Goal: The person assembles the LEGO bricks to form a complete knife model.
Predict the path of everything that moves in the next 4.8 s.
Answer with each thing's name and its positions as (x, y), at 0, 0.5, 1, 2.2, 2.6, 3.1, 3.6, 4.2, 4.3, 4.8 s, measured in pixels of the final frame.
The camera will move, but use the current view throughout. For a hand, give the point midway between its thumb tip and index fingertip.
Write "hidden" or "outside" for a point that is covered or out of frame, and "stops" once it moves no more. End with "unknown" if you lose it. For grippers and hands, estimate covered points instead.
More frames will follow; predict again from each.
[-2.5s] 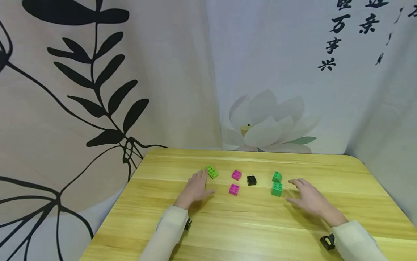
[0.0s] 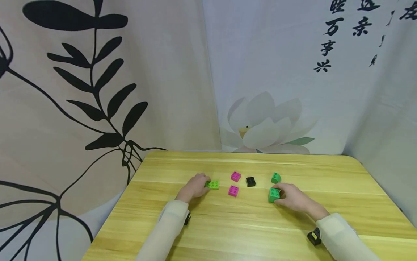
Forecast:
lime green flat rectangular brick: (212, 185) (218, 187) (232, 192) (254, 199) stops
green square brick: (274, 195) (271, 199) (266, 203) (260, 208) stops
left hand: (207, 185) (213, 188) (227, 193) (250, 200) (252, 201) (253, 202) (253, 202) (254, 202) (253, 202) (251, 201)
right hand: (269, 195) (266, 200) (260, 203) (256, 207) stops

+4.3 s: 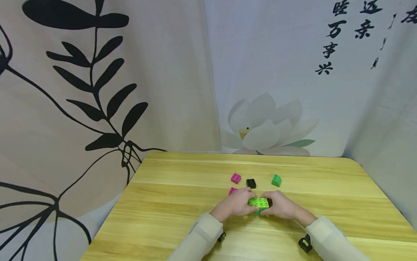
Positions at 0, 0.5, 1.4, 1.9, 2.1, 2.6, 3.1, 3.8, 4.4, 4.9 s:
magenta square brick: (233, 191) (233, 191) (233, 191) (233, 191) (233, 191) (233, 191) (233, 191) (234, 194) (247, 193) (257, 199)
left hand: (254, 204) (252, 204) (256, 205) (256, 206) (256, 206) (253, 207) (234, 194) (231, 195) (245, 195) (255, 200)

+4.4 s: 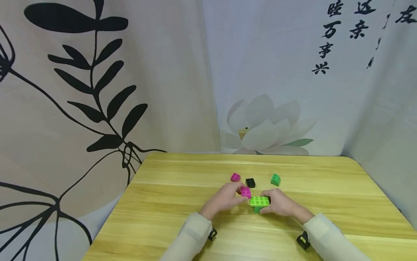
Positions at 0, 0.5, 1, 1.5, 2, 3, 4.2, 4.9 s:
magenta square brick: (246, 192) (255, 197) (258, 198) stops
left hand: (244, 194) (254, 198) (256, 198) (257, 199) (256, 199) (256, 201) (234, 180) (232, 187)

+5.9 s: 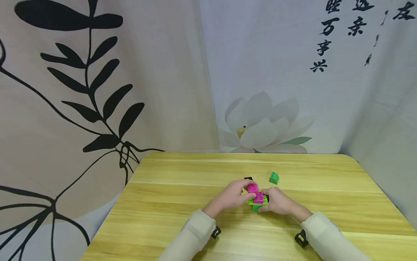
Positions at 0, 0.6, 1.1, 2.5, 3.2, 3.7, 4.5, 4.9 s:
magenta square brick: (253, 188) (257, 193) (259, 193) stops
left hand: (253, 191) (257, 194) (258, 195) (257, 197) (241, 187) (243, 182) stops

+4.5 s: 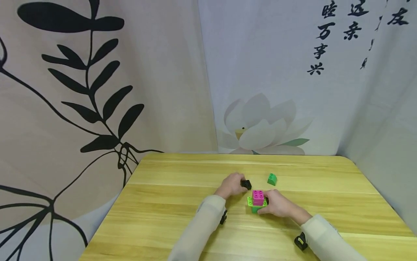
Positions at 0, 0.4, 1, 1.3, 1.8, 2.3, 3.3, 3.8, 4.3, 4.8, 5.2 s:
black square brick: (246, 184) (248, 183) (252, 185) (254, 187) (257, 188) (259, 189) stops
left hand: (242, 186) (244, 184) (249, 187) (251, 189) (253, 189) (255, 191) (255, 194) stops

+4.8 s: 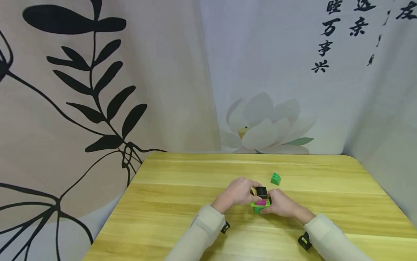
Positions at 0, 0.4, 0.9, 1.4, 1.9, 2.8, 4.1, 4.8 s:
green sloped brick: (276, 179) (276, 179) (276, 179) (276, 179) (276, 180) (271, 181) (269, 186) (263, 187)
right hand: (254, 207) (256, 206) (270, 190) (270, 177) (270, 179) (265, 179) (265, 185) (260, 186)

